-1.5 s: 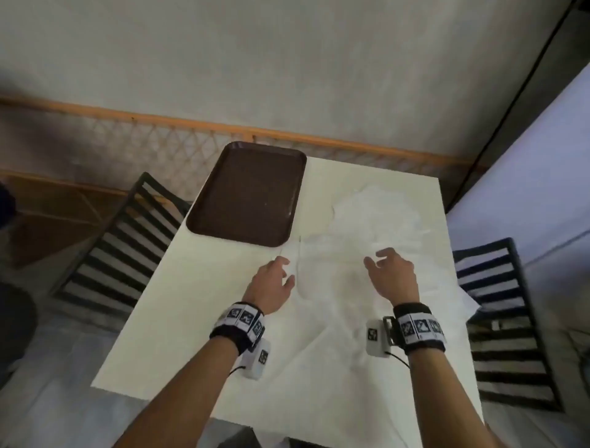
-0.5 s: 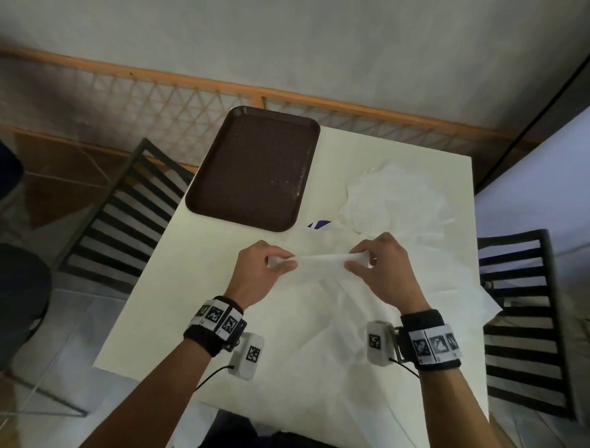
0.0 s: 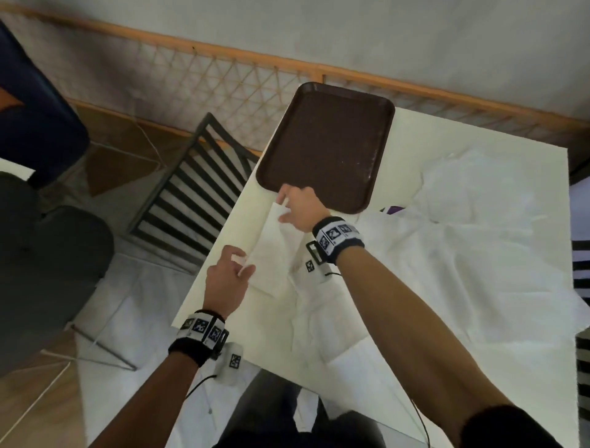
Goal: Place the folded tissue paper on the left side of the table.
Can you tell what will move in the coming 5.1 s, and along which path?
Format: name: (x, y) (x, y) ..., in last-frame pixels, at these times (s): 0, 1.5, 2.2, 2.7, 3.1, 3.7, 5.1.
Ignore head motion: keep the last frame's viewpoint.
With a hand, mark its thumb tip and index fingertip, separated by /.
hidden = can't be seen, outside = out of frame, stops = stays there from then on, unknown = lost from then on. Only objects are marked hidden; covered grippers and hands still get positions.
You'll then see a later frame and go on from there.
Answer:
white tissue paper: hidden (400, 255) (409, 248) (362, 243) (375, 270) (431, 297) (263, 246)
left hand: (252, 268)/(244, 259) (373, 249)/(371, 246) (374, 212)/(385, 209) (320, 224)/(311, 209) (344, 244)/(344, 215) (381, 260)/(376, 234) (246, 264)/(233, 258)
right hand: (280, 221)/(281, 205) (414, 212)/(421, 215) (414, 219)/(413, 203) (388, 242)/(401, 222) (394, 280)/(394, 262) (460, 290)/(467, 281) (282, 215)/(283, 199)

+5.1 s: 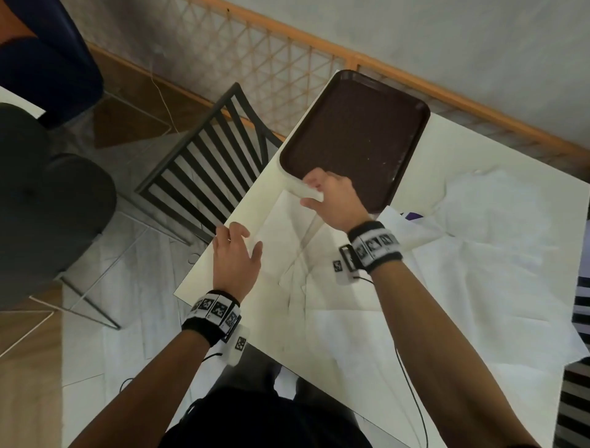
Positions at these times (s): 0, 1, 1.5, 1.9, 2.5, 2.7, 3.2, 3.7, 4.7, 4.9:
white tissue paper: (284, 231) (299, 241) (299, 241) (299, 241) hidden hidden hidden hidden hidden hidden
white tissue paper: hidden (399, 336) (418, 324) (486, 294) (298, 226) (287, 230) (300, 229) stops
white tissue paper: hidden hidden hidden hidden hidden hidden hidden (358, 289) (333, 260) (331, 270)
left hand: (259, 245)/(248, 237) (326, 275)/(317, 278) (358, 277)/(339, 241) (396, 255)/(385, 260) (268, 242)/(263, 243) (259, 244)/(254, 245) (311, 260)/(298, 257) (336, 286)/(326, 268) (296, 250)/(299, 268) (266, 256)/(285, 253)
right hand: (303, 203)/(307, 186) (407, 291)/(407, 266) (406, 279)/(406, 273) (424, 252)/(433, 223) (302, 202)/(309, 193) (292, 204)/(300, 194) (335, 241)/(347, 231) (379, 267)/(385, 261) (370, 263)/(367, 259) (376, 264)/(377, 267)

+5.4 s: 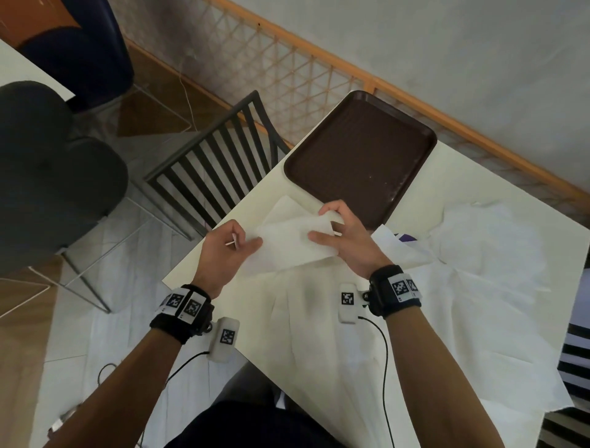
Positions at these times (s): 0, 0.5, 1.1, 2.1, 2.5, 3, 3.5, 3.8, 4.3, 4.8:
white tissue paper: (288, 243) (274, 235) (281, 230) (281, 230) (281, 230) hidden hidden hidden hidden hidden
white tissue paper: hidden hidden (310, 296) (343, 286) (312, 270) (272, 238) (277, 240) stops
white tissue paper: hidden hidden hidden hidden hidden hidden hidden (313, 317) (321, 329) (321, 321)
left hand: (259, 240)/(243, 248) (259, 247)/(259, 242) (301, 280)/(298, 270) (292, 277)/(306, 273) (275, 261)/(276, 260) (251, 251)/(239, 243) (290, 303)/(275, 295) (289, 313)/(282, 312) (289, 323)/(285, 296) (267, 296)/(278, 293)
right hand: (309, 232)/(320, 219) (288, 213)/(288, 205) (317, 286)/(318, 271) (392, 288)/(387, 287) (340, 260)/(347, 251) (287, 208)/(289, 196) (325, 272)/(333, 267) (341, 338)/(353, 321) (349, 340)/(358, 322) (368, 331)/(371, 318)

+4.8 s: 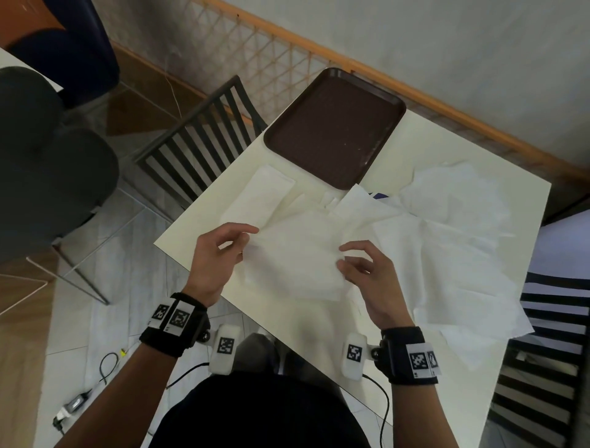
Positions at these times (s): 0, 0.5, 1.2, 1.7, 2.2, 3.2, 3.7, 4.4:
white tissue paper: (297, 257) (292, 239) (253, 200) (257, 197) (257, 197) (257, 197) (257, 197) hidden
white tissue paper: hidden hidden hidden (294, 228) (301, 229) (345, 240) (330, 226) (257, 196)
left hand: (247, 237)/(257, 232) (257, 234)/(254, 222) (227, 210)/(223, 204) (265, 228)/(260, 227) (299, 268)/(281, 239) (326, 229)/(325, 224) (302, 225)/(299, 216) (232, 204)/(229, 211)
right hand: (339, 264)/(341, 252) (327, 241)/(328, 230) (266, 175)/(272, 166) (298, 192)/(307, 185) (318, 209)/(325, 212) (375, 234)/(388, 216) (359, 231)/(363, 225) (280, 175)/(286, 171)

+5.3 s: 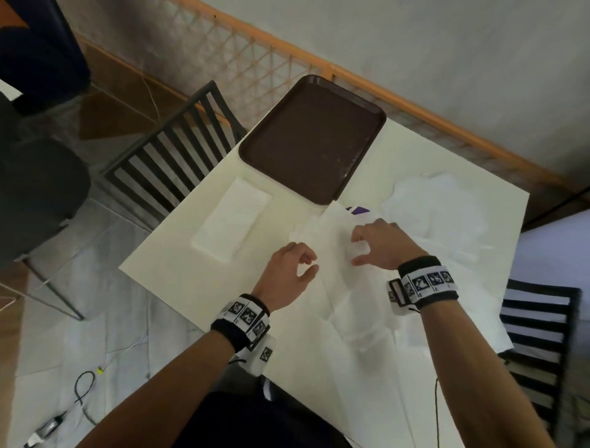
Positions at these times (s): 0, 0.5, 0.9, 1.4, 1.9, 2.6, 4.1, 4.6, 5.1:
white tissue paper: (346, 272) (349, 279) (322, 270) (302, 294) (287, 260) (226, 216) (241, 216) stops
white tissue paper: hidden hidden hidden hidden hidden hidden (362, 248) (371, 253) (307, 222)
left hand: (316, 268)/(313, 260) (333, 254)/(327, 254) (302, 262)/(290, 224) (273, 278)/(274, 261) (268, 245)/(264, 243) (204, 233)/(197, 226) (346, 255)/(328, 210) (342, 244)/(338, 245) (277, 217)/(274, 226)
right hand: (350, 260)/(354, 244) (366, 230)/(371, 225) (344, 278)/(359, 262) (327, 308)/(335, 274) (313, 249)/(322, 251) (242, 181)/(240, 173) (397, 216)/(407, 212) (400, 215)/(401, 217) (334, 195)/(341, 197)

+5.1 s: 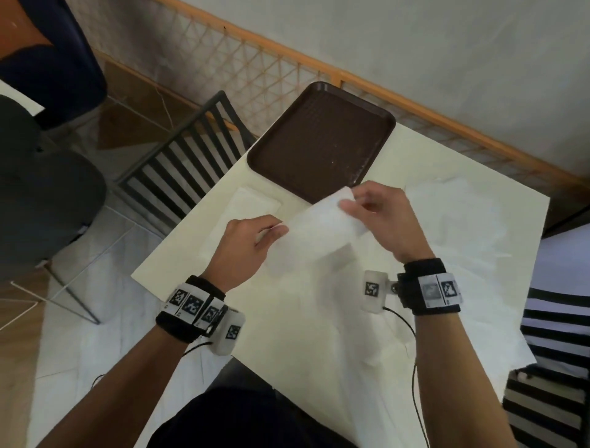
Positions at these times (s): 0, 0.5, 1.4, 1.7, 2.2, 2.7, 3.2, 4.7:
white tissue paper: (313, 231) (238, 224) (241, 227) (241, 227) (241, 227) (241, 227) (241, 227) hidden
white tissue paper: hidden hidden (354, 306) (340, 264) (338, 267) (324, 252) (247, 219) (239, 222)
left hand: (283, 226)/(280, 235) (217, 226)/(211, 231) (309, 269)/(302, 265) (340, 270)/(324, 242) (305, 278)/(313, 273) (319, 248)/(316, 232) (236, 228)/(229, 227) (337, 263)/(321, 205)
right hand: (341, 203)/(348, 205) (259, 206)/(265, 206) (355, 276)/(356, 264) (347, 232)/(360, 237) (364, 249)/(353, 241) (329, 241)/(327, 229) (266, 193)/(272, 187) (356, 256)/(359, 250)

